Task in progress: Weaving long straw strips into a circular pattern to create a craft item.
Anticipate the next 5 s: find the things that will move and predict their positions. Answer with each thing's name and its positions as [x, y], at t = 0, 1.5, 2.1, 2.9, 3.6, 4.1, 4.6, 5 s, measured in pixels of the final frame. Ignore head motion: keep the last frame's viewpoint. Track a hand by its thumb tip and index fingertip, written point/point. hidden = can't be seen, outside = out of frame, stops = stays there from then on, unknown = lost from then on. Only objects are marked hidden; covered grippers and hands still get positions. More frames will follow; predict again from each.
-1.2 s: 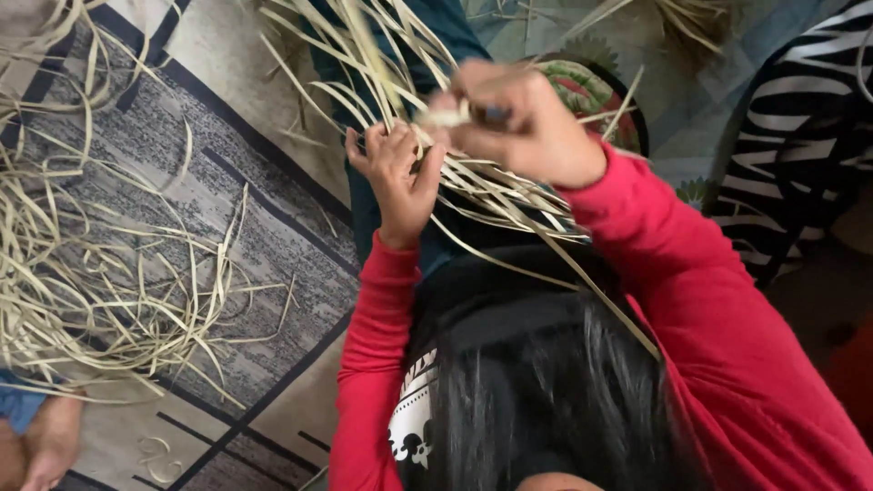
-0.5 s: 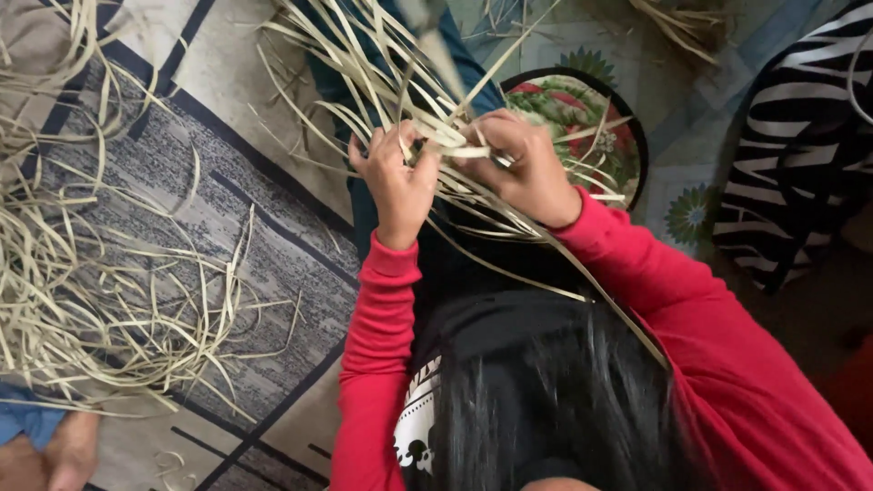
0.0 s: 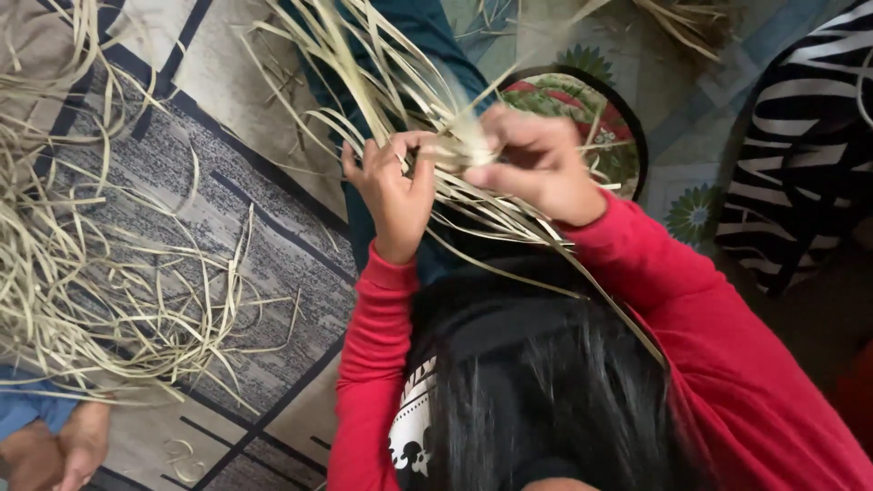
woven straw piece with long loose strips: [439, 150] [412, 133] [424, 150] stops
left hand: [429, 150]/[427, 149] [437, 149]/[421, 149] [420, 146]/[414, 135] [420, 140]/[411, 139] [420, 147]/[412, 140] [420, 147]/[410, 140] [425, 147]/[410, 148] [425, 144]/[414, 136]
right hand: [467, 176]/[482, 164] [434, 133]/[441, 119] [451, 173]/[443, 156] [473, 143]/[469, 117] [468, 144]/[473, 134] [463, 153]/[464, 135] [454, 149]/[460, 134] [464, 150]/[458, 129]

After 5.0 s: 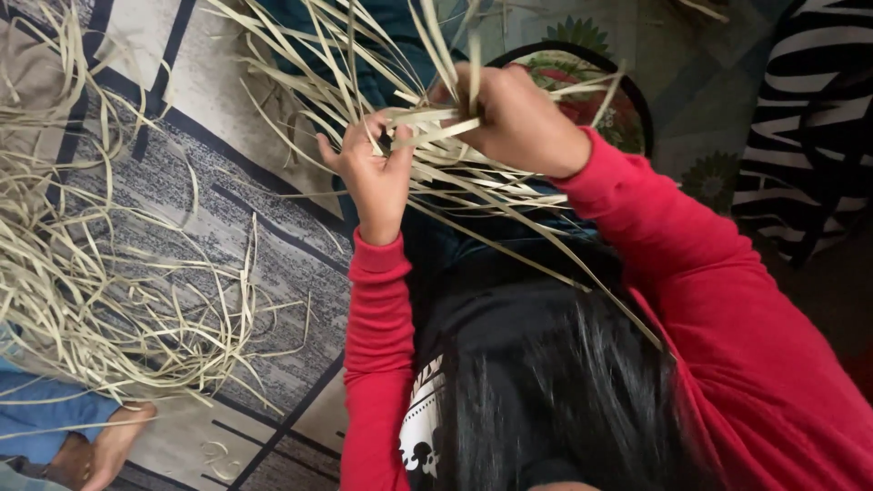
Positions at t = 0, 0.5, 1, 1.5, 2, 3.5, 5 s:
woven straw piece with long loose strips: [413, 132] [414, 129] [405, 130] [406, 142] [391, 145] [393, 162] [420, 139]
left hand: [412, 128]/[401, 120] [414, 126]/[401, 124] [397, 129]/[380, 118] [384, 130]/[369, 121] [380, 131]/[359, 130] [371, 165]/[324, 145] [412, 124]/[410, 119]
right hand: [449, 134]/[439, 112] [441, 120]/[441, 115] [372, 248]/[364, 239] [458, 192]/[452, 198] [425, 144]/[407, 139] [416, 161]/[403, 126] [431, 124]/[440, 119]

